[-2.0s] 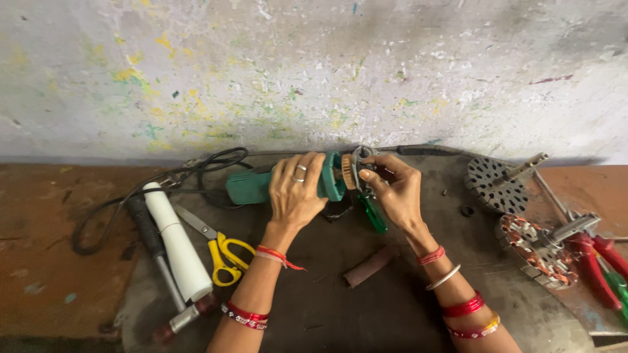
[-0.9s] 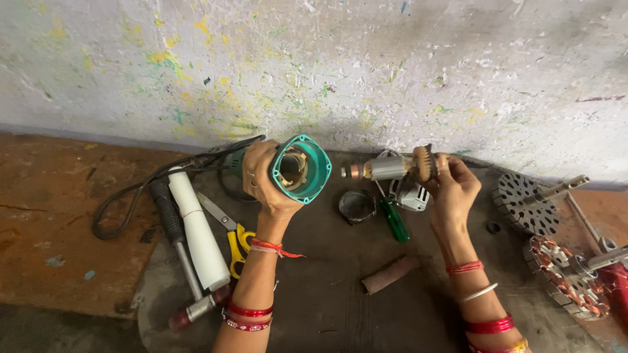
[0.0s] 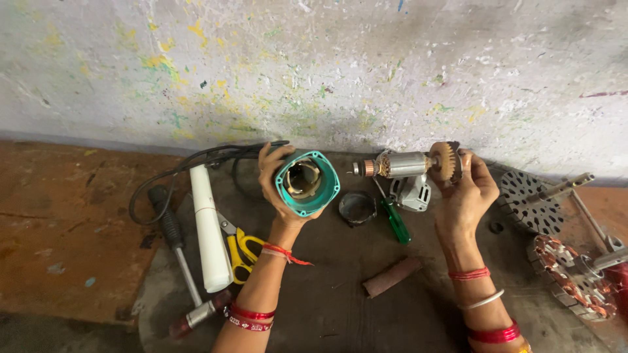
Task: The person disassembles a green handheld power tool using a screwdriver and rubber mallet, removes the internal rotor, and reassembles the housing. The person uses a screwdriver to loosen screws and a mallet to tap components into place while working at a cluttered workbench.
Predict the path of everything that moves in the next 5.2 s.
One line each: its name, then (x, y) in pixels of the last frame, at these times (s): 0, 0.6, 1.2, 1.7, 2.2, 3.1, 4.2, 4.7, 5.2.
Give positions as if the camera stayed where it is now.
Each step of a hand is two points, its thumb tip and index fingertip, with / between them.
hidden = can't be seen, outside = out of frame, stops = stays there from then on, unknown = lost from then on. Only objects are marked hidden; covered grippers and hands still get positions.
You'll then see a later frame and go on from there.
green angle grinder body with cord: (302, 180) (320, 167) (324, 174) (323, 175) (321, 176) (296, 167) (294, 164) (294, 164) (293, 175)
metal rotor with fan and bearing plate: (407, 165) (427, 160) (392, 167) (367, 176) (371, 176) (358, 168) (358, 165) (358, 165) (356, 174)
left hand: (330, 185)/(281, 162) (349, 168)/(331, 147) (370, 185)/(355, 149) (364, 182)/(350, 150) (358, 183)/(348, 151) (334, 184)/(333, 146) (333, 186)/(332, 145) (330, 185)/(330, 142) (336, 189)/(336, 151)
right hand: (467, 156)/(457, 152) (488, 156)/(479, 150) (445, 161)/(447, 152) (373, 176)/(383, 165) (451, 165)/(413, 147) (466, 183)/(451, 163) (439, 256)/(448, 205) (407, 192)/(421, 196) (402, 220)/(401, 191)

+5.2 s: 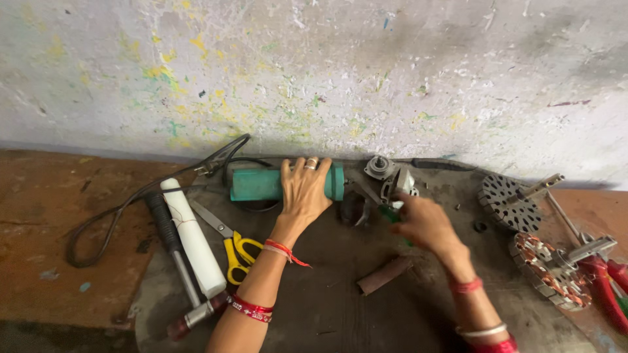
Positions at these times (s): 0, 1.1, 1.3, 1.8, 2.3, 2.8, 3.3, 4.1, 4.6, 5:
metal rotor with fan and bearing plate: (347, 181) (353, 168) (353, 168) (346, 166) (350, 170) (355, 179) (358, 185) (358, 185) (358, 185) (350, 169)
green-handled screwdriver: (389, 212) (417, 158) (465, 164) (405, 162) (409, 166) (359, 201) stops
red-tipped mallet with black grip: (179, 261) (179, 261) (179, 261) (179, 261) (179, 261) (179, 261) (179, 261) (158, 261) (401, 91) (418, 231)
black plastic ring: (354, 209) (364, 218) stops
left hand: (329, 196)/(328, 160) (340, 175)/(331, 149) (340, 176)/(331, 148) (338, 176)/(327, 146) (337, 180)/(331, 150) (337, 198)/(336, 159) (338, 202)/(339, 164) (334, 203)/(341, 165) (338, 200)/(341, 160) (334, 189)/(330, 149)
right hand: (392, 224)/(390, 196) (406, 155)/(423, 150) (445, 153)/(461, 151) (404, 157)/(421, 148) (394, 163)/(405, 154) (362, 172)/(365, 171) (185, 282)/(178, 282) (166, 270)/(156, 269) (399, 99)/(381, 95) (422, 197)/(396, 195)

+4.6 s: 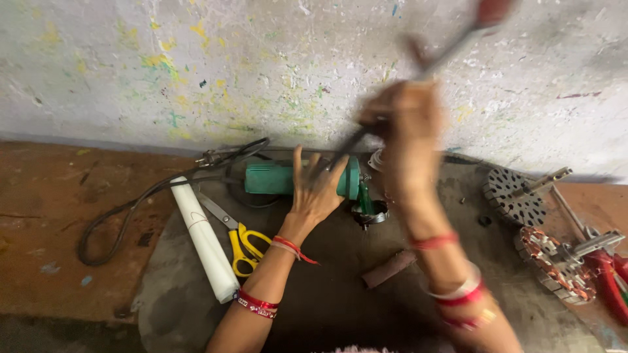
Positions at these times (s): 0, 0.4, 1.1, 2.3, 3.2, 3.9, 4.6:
metal rotor with fan and bearing plate: (363, 176) (356, 164) (356, 162) (346, 154) (350, 161) stops
red-tipped mallet with black grip: (412, 83) (426, 227) (441, 219) (448, 205) (409, 220) (406, 221) (419, 224)
left hand: (343, 195)/(346, 155) (339, 184)/(335, 144) (341, 181)/(336, 142) (337, 160)/(322, 134) (343, 166)/(330, 138) stops
right hand: (410, 92)/(390, 88) (430, 192)/(403, 190) (438, 177)/(427, 192) (443, 196)/(430, 184) (413, 201)/(409, 185) (426, 203)/(423, 188) (418, 214)/(419, 199)

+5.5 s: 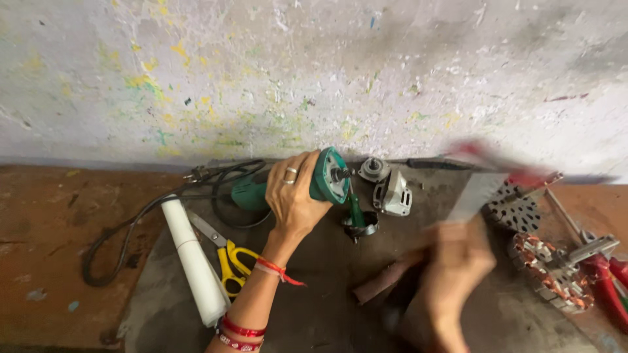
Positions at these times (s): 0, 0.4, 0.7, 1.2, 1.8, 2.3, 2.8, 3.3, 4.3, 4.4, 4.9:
green angle grinder body with cord: (291, 185) (291, 187) (290, 185) (282, 186) stops
metal rotor with fan and bearing plate: (339, 175) (338, 179) (338, 176) (331, 176) (329, 171) (325, 173) (328, 172) (332, 176) (328, 175) (328, 176) (323, 177)
red-tipped mallet with black grip: (453, 235) (394, 243) (415, 242) (431, 231) (406, 240) (428, 236) (403, 252) (473, 242) (435, 236) (425, 223) (396, 241)
left hand: (332, 182)/(315, 150) (333, 183)/(318, 153) (329, 182)/(316, 151) (325, 181)/(312, 153) (325, 179)/(310, 150) (321, 179)/(306, 151) (326, 179)/(312, 151) (327, 185)/(312, 153) (322, 179)/(308, 152) (322, 183)/(308, 154) (328, 177)/(297, 153)
right hand: (457, 219)/(441, 221) (390, 225)/(383, 213) (423, 218)/(420, 216) (416, 215)/(402, 210) (399, 222)/(390, 212) (423, 208)/(415, 188) (399, 219)/(392, 227) (466, 212)/(467, 185) (424, 219)/(427, 192) (419, 215)/(421, 188) (369, 189)/(368, 172)

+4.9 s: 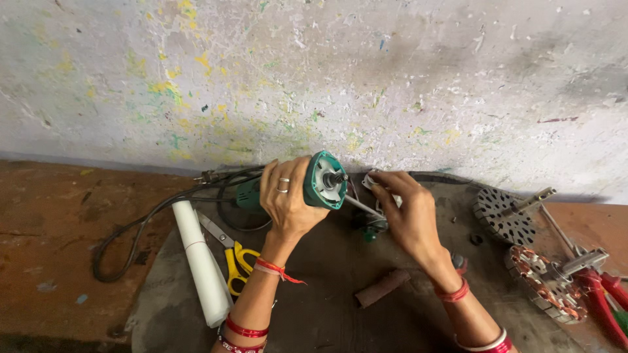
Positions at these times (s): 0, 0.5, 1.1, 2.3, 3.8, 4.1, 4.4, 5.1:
green angle grinder body with cord: (293, 187) (298, 187) (298, 190) (304, 194) (304, 187) (302, 189) (300, 188) (291, 195)
metal rotor with fan and bearing plate: (332, 180) (336, 183) (340, 184) (345, 192) (354, 185) (347, 186) (342, 184) (341, 182)
red-tipped mallet with black grip: (392, 224) (392, 224) (392, 224) (392, 224) (392, 224) (392, 224) (391, 222) (425, 243)
left hand: (336, 181)/(308, 157) (337, 182)/(314, 159) (338, 186)/(320, 159) (344, 201)/(330, 168) (328, 196)/(326, 157) (323, 191)/(322, 166) (332, 185)/(321, 164) (325, 188)/(318, 164)
right hand: (374, 194)/(373, 178) (332, 203)/(330, 161) (344, 195)/(333, 161) (357, 193)/(342, 172) (328, 194)/(350, 160) (364, 199)/(373, 170) (401, 237)/(397, 220) (429, 248)/(417, 241)

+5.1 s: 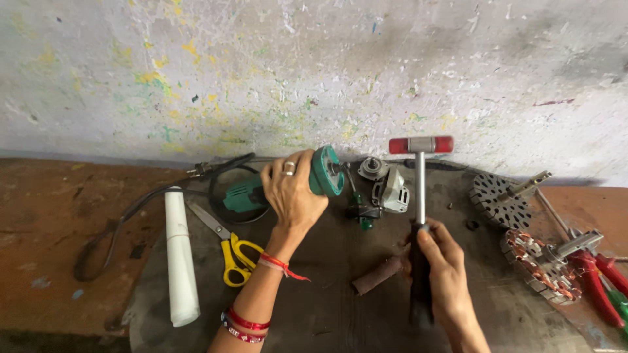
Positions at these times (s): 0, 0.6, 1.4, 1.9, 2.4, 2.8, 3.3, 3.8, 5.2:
red-tipped mallet with black grip: (421, 226) (401, 239) (395, 241) (477, 228) (436, 237) (386, 248) (458, 234) (426, 243) (445, 224)
right hand: (425, 233)/(413, 226) (403, 249)/(395, 231) (416, 244)/(421, 223) (460, 238)/(458, 222) (419, 243)/(433, 221) (399, 246)/(407, 220) (419, 250)/(432, 225) (396, 253)/(409, 224) (355, 240)/(364, 199)

